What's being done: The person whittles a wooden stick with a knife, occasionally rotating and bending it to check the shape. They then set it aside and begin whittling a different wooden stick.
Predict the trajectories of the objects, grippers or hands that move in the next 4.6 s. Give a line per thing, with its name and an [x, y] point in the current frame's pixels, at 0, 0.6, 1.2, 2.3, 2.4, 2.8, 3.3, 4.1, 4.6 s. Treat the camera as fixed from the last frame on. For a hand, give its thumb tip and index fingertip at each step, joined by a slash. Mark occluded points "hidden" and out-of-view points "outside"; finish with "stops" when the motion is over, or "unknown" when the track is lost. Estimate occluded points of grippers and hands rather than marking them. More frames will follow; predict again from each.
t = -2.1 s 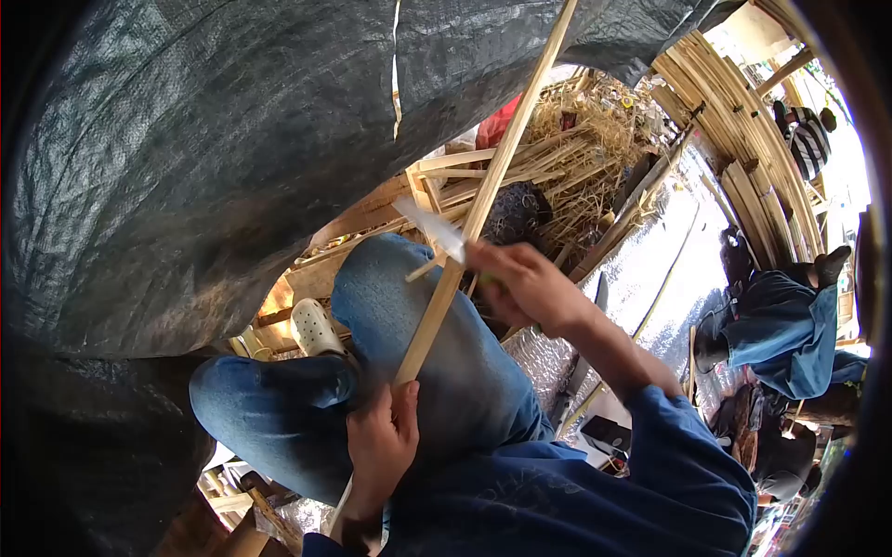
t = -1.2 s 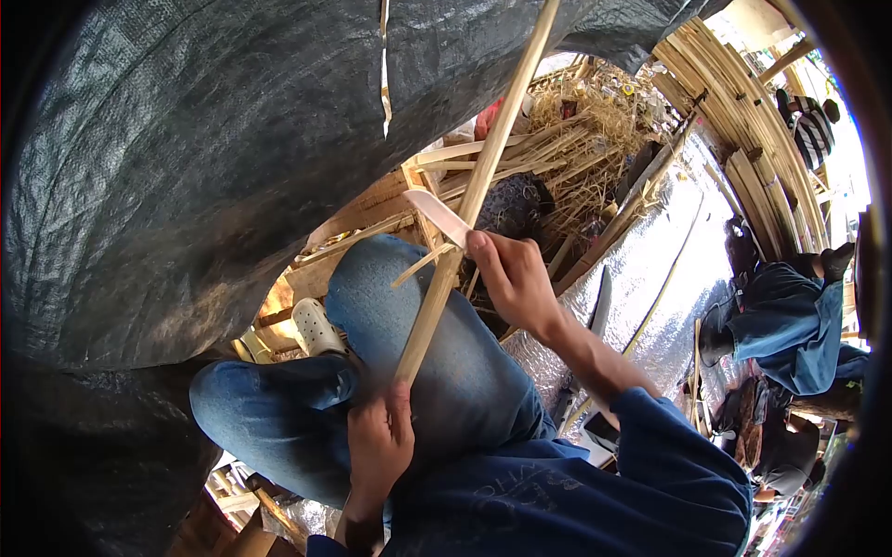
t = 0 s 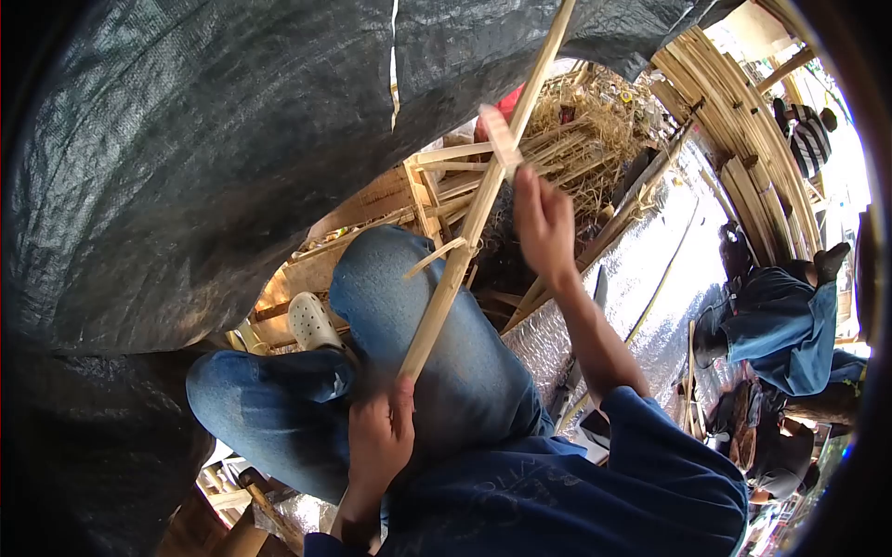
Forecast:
knife with green handle: [511, 162] [499, 156] [498, 174] [480, 239] [482, 241] [462, 249] [466, 323] [482, 280] [489, 186]
right hand: [517, 185]/[510, 216] [513, 168]/[512, 193] [512, 186]/[507, 213] [496, 238]/[508, 275] [492, 240]/[511, 272] [481, 241]/[502, 296] [482, 331]/[488, 311] [493, 282]/[498, 265] [519, 199]/[518, 209]

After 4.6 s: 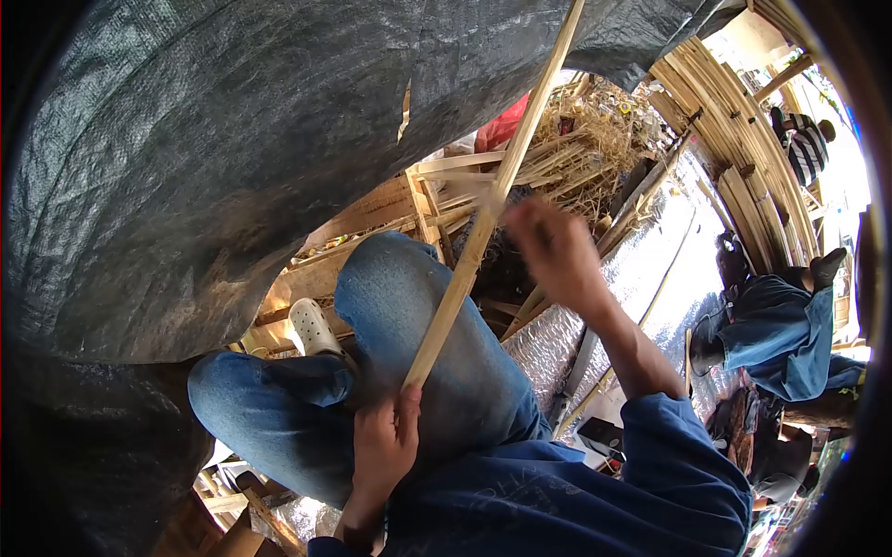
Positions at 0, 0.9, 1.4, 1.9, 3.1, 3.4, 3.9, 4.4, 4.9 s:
long bamboo stick: [471, 256] [466, 248] [466, 247] [462, 237] [491, 256] [492, 252] [459, 253] [474, 242] [469, 249]
knife with green handle: [493, 203] [519, 178] [472, 219] [511, 122] [556, 195] [497, 246] [542, 127] [555, 128] [466, 292]
left hand: [421, 389]/[414, 406] [407, 383]/[404, 400] [409, 382]/[403, 401] [393, 373]/[403, 404] [416, 382]/[418, 413] [418, 380]/[420, 410] [373, 407]/[360, 422] [392, 383]/[382, 404] [394, 388]/[384, 412]
right hand: [523, 217]/[521, 225] [525, 202]/[532, 218] [500, 226]/[500, 239] [520, 126]/[515, 150] [560, 213]/[546, 243] [497, 253]/[492, 270] [524, 130]/[522, 138] [567, 138]/[557, 164] [482, 293]/[494, 311]

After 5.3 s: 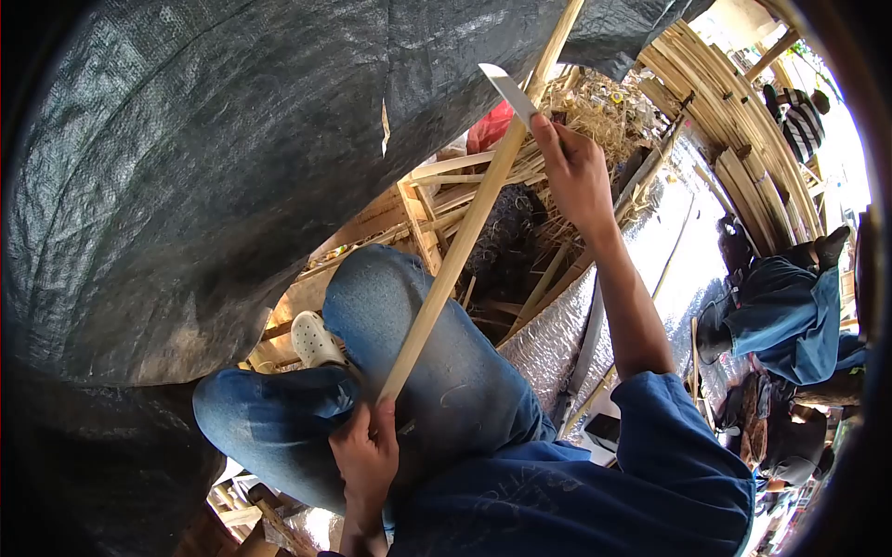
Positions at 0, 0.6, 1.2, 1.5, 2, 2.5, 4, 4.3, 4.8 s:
long bamboo stick: [461, 248] [463, 252] [460, 247] [460, 247] [443, 261] [450, 268] [427, 341] [449, 274] [428, 350]
knife with green handle: [527, 113] [417, 314] [522, 87] [485, 158] [453, 264] [441, 329] [459, 318] [430, 348] [451, 324]
left hand: [385, 400]/[381, 419] [390, 397]/[380, 422] [390, 395]/[382, 417] [393, 392]/[384, 418] [368, 407]/[361, 433] [382, 409]/[372, 424] [364, 486]/[363, 498] [391, 405]/[388, 414] [361, 496]/[358, 504]
right hand: [541, 118]/[539, 150] [440, 317]/[454, 321] [538, 94]/[541, 134] [500, 167]/[503, 199] [472, 268]/[476, 295] [457, 348]/[464, 332] [462, 335]/[475, 329] [431, 361]/[454, 348] [452, 341]/[465, 334]

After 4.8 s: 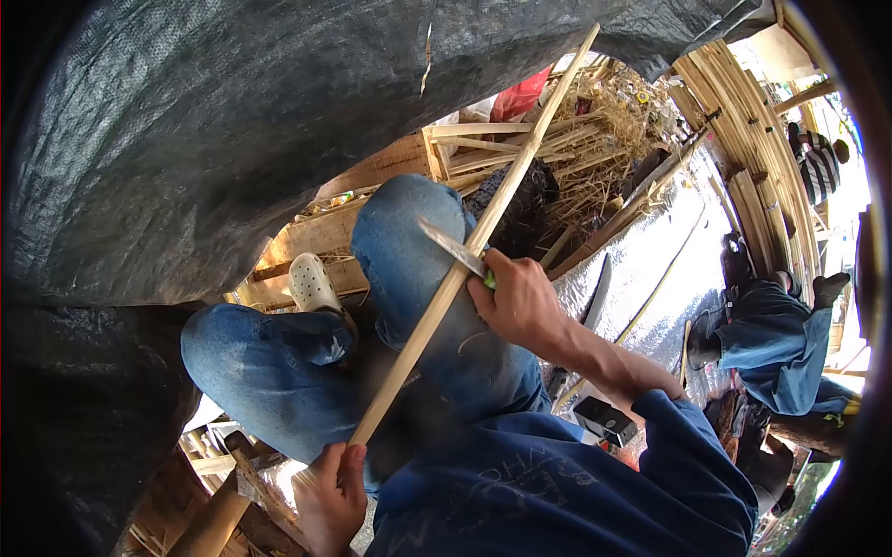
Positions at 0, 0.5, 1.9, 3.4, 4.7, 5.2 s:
long bamboo stick: [449, 288] [465, 251] [468, 251] [491, 207] [453, 255] [480, 234]
knife with green handle: [475, 265] [464, 270] [469, 266] [440, 297] [464, 281] [443, 309]
left hand: [356, 444]/[350, 454] [371, 398]/[366, 405] [369, 405]/[367, 427] [404, 340]/[392, 367] [366, 409]/[362, 431] [391, 387]/[386, 407]
right hand: [475, 282]/[488, 278] [457, 284]/[481, 278] [460, 280]/[483, 273] [437, 308]/[463, 294] [466, 288]/[479, 283] [443, 319]/[467, 304]

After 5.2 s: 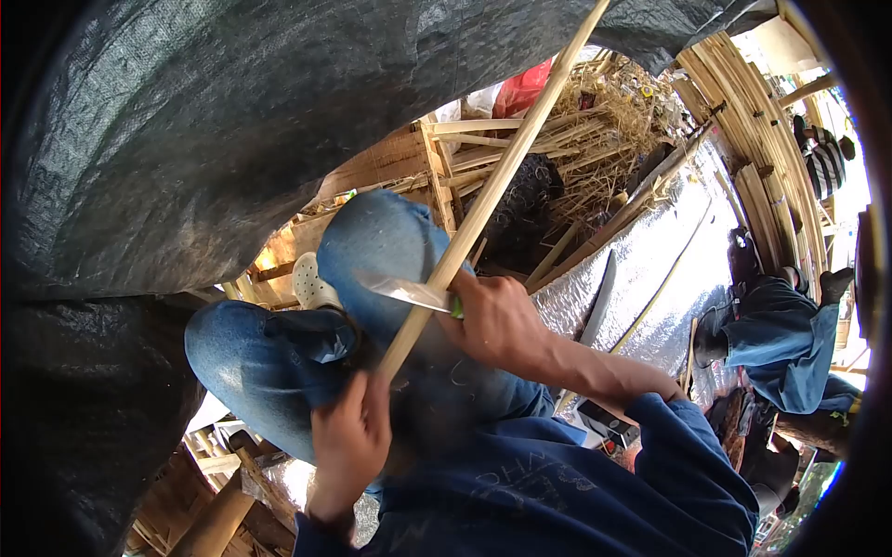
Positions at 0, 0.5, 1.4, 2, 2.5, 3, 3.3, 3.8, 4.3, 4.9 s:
long bamboo stick: [474, 223] [454, 295] [475, 268] [504, 310] [511, 330] [435, 378] [354, 355] [358, 340] [360, 348] [310, 356]
knife with green handle: [438, 299] [491, 276] [476, 299] [493, 351] [542, 295] [523, 237] [503, 154] [504, 155] [477, 169] [487, 172]
left hand: [382, 379]/[378, 399] [344, 452]/[343, 463] [399, 408]/[389, 430] [426, 439]/[419, 443] [412, 453]/[407, 456] [353, 516]/[347, 482] [233, 455]/[267, 434] [271, 470]/[260, 431] [283, 506]/[251, 469] [205, 495]/[196, 466]
right hand: [437, 310]/[462, 295] [490, 290]/[504, 289] [494, 323]/[494, 309] [510, 374]/[510, 362] [517, 331]/[510, 310] [505, 257]/[488, 259] [479, 163]/[465, 169] [482, 162]/[468, 165] [462, 164]/[452, 183] [471, 179]/[453, 183]

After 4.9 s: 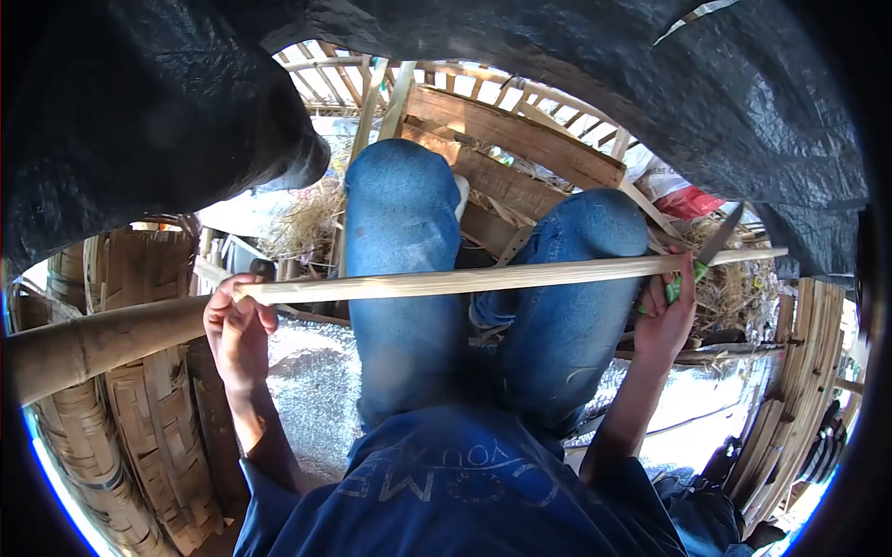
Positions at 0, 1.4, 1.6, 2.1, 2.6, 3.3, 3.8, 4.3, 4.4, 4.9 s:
long bamboo stick: [537, 276] [405, 256] [402, 257] [419, 254] [409, 251] [413, 254] [413, 262] [549, 277] [574, 273] [621, 255]
knife with green handle: [701, 260] [707, 286] [711, 289] [708, 284] [715, 294] [710, 295] [712, 294] [704, 281] [693, 283] [667, 273]
left hand: [236, 307]/[248, 269] [207, 250]/[212, 249] [194, 250]/[198, 245] [296, 248]/[298, 234] [277, 240]/[288, 228] [284, 241]/[293, 227] [287, 256]/[316, 277] [459, 295]/[469, 265] [473, 288]/[481, 258] [544, 276]/[546, 251]
right hand: [691, 256]/[673, 246] [668, 292]/[695, 267] [667, 301]/[696, 271] [662, 291]/[686, 267] [687, 289]/[697, 275] [693, 288]/[683, 280] [690, 287]/[685, 279] [687, 280]/[668, 273] [678, 281]/[662, 284] [662, 287]/[655, 298]

